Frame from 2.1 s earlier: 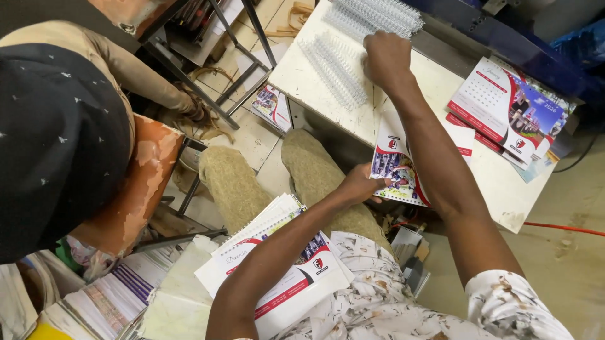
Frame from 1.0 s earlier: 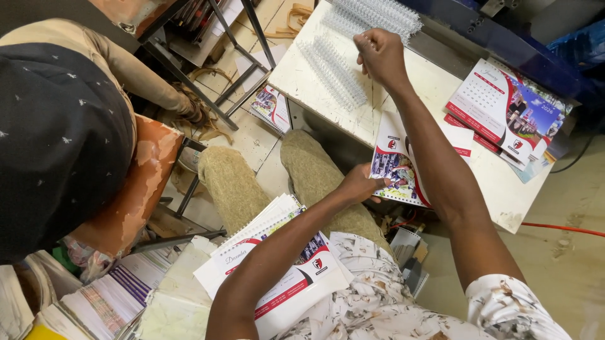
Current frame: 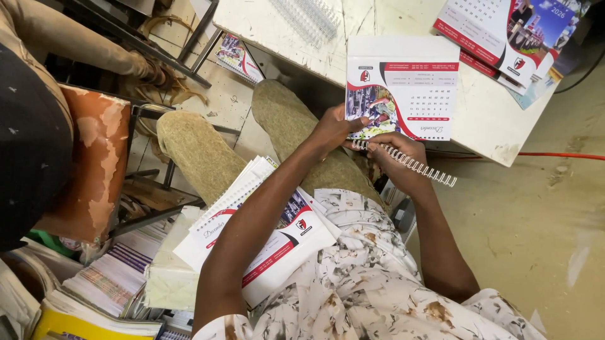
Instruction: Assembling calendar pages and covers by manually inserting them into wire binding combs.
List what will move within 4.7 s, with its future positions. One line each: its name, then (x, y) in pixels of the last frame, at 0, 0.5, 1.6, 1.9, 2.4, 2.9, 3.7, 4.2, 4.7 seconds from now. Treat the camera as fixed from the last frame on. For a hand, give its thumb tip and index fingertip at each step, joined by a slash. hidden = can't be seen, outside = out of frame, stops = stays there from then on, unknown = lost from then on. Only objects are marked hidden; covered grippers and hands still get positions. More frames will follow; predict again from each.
white wire binding comb: (406, 161) (400, 156) (399, 142) stops
left hand: (371, 117)/(366, 115) (370, 119)/(366, 117) (359, 141)/(353, 116) (363, 136)/(355, 111) (366, 136)/(359, 140) (363, 134)/(358, 138) (365, 135)/(359, 139) (369, 145)/(361, 142) (370, 144)/(361, 146)
right hand: (370, 145)/(369, 139) (363, 140)/(363, 138) (372, 141)/(373, 150) (372, 138)/(372, 150) (384, 136)/(379, 147) (410, 142)/(407, 157) (437, 139)/(428, 151) (443, 137)/(429, 154) (417, 140)/(407, 162)

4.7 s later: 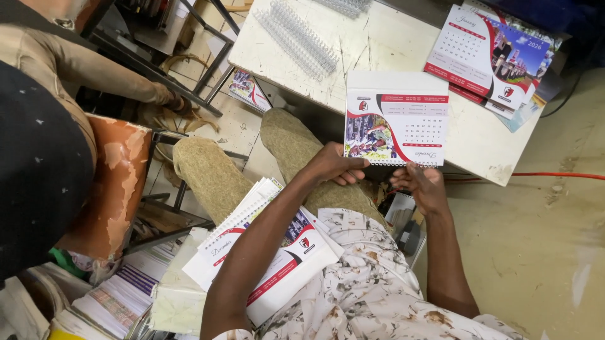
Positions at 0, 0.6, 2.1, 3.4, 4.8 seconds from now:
desk calendar with white backing: (396, 119) (395, 117) (273, 212) (267, 269) (320, 257)
white wire binding comb: (392, 164) (390, 163) (249, 292) hidden hidden
left hand: (368, 165)/(361, 167) (364, 157)/(358, 152) (211, 259)/(209, 261) (193, 276)/(216, 251) (406, 125)/(397, 84)
right hand: (413, 162)/(405, 182) (428, 158)/(419, 172) (343, 158)/(325, 156) (254, 227)/(259, 182) unknown

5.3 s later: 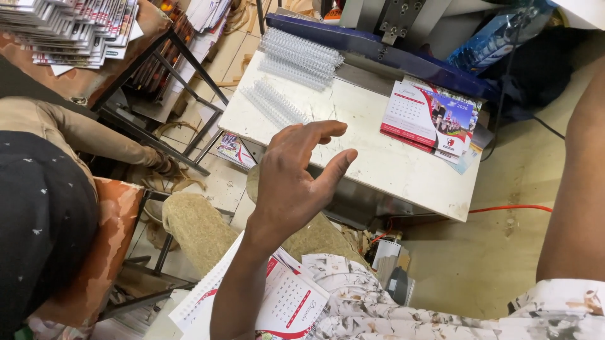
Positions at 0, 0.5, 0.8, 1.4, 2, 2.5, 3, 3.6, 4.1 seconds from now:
desk calendar with white backing: (430, 118) (430, 118) (438, 114) (442, 90) (443, 88) (436, 95) (447, 86) (448, 87) (409, 137)
left hand: (353, 154)/(344, 132) (380, 141)/(378, 137) (412, 142)/(434, 117) (418, 92)/(430, 91) (421, 92)/(435, 84) (409, 114)/(421, 107) (419, 86)/(421, 85) (405, 87)/(421, 81) (394, 173)/(395, 131)

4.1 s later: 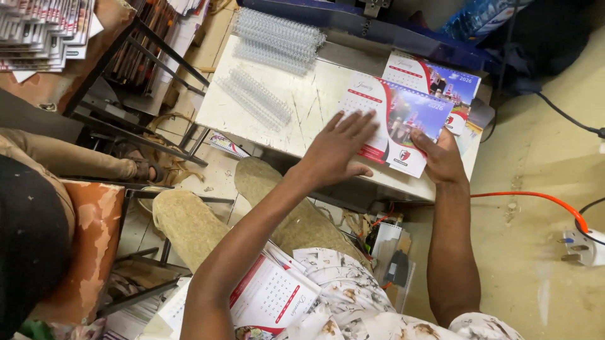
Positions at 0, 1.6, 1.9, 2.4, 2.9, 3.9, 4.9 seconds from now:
desk calendar with white backing: (392, 123) (362, 80) (361, 80) (346, 73) (243, 55) (382, 142) (403, 116)
loose punched calendar pages: hidden hidden hidden hidden hidden (371, 189) (392, 138)
left hand: (375, 164)/(375, 118) (308, 102)/(308, 91) (307, 103)/(308, 95) (298, 100)/(299, 93) (221, 97)/(207, 76) (333, 183)/(350, 177) (353, 137)/(344, 111)
right hand: (419, 133)/(415, 122) outside outside unknown

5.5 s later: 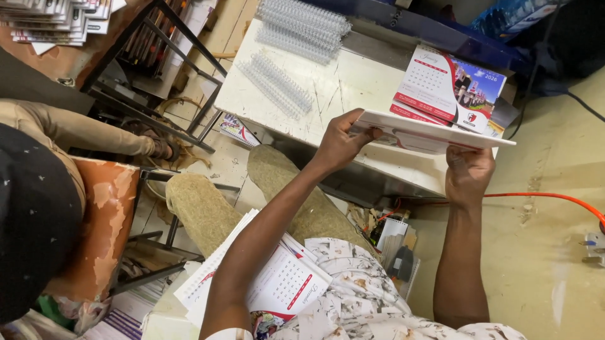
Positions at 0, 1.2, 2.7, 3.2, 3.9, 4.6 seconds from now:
desk calendar with white backing: (430, 127) (413, 98) (375, 138) stops
loose punched calendar pages: (421, 140) (406, 127) (383, 155) (383, 155) (385, 153) (389, 155)
left hand: (386, 137)/(383, 124) (372, 138)/(365, 123) (340, 180)/(346, 180) stops
right hand: (445, 150)/(462, 134) (419, 130)/(428, 125) (278, 92)/(277, 83) (274, 73)/(276, 70) (266, 77)/(275, 72) (273, 65)/(271, 63)

